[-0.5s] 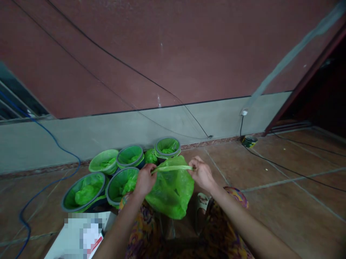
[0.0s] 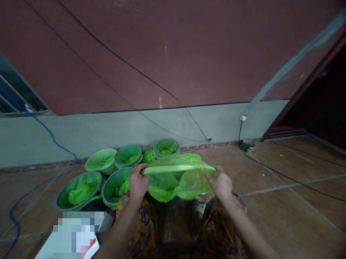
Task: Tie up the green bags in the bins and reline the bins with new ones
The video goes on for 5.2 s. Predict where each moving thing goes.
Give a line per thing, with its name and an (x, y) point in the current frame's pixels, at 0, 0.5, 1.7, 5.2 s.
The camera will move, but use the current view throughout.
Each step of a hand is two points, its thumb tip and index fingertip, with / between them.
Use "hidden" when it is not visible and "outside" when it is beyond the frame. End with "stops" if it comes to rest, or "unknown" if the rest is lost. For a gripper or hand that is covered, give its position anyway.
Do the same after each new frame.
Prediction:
green plastic bin bag: (178, 178) (170, 175) (185, 170) (145, 226)
left hand: (145, 173)/(148, 165) (145, 175)/(149, 166) (142, 162)/(144, 158) (112, 220)/(106, 209)

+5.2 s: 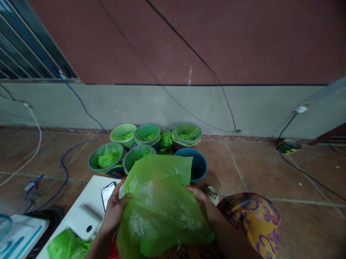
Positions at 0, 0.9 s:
green plastic bin bag: (161, 205) (177, 179)
left hand: (133, 193)/(127, 180) (133, 169)/(132, 154)

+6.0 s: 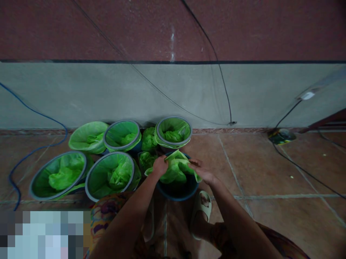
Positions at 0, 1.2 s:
green plastic bin bag: (176, 169) (177, 188)

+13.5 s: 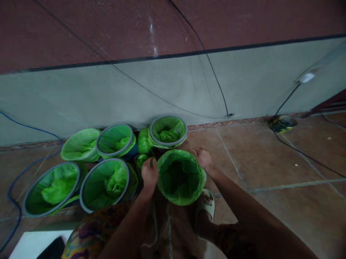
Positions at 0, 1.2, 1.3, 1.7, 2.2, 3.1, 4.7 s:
green plastic bin bag: (181, 178) (177, 183) (177, 182) (178, 185) (177, 180) stops
left hand: (154, 162)/(154, 160) (166, 156)/(160, 150) (165, 152)/(164, 151) (171, 156)/(172, 155) (172, 161)/(168, 149) (171, 159)/(173, 160) (174, 150)/(174, 154)
right hand: (193, 151)/(192, 153) (197, 176)/(200, 176) (199, 170)/(205, 168) (183, 155)/(182, 158) (195, 167)/(195, 167) (186, 157)/(186, 158) (188, 152)/(187, 154)

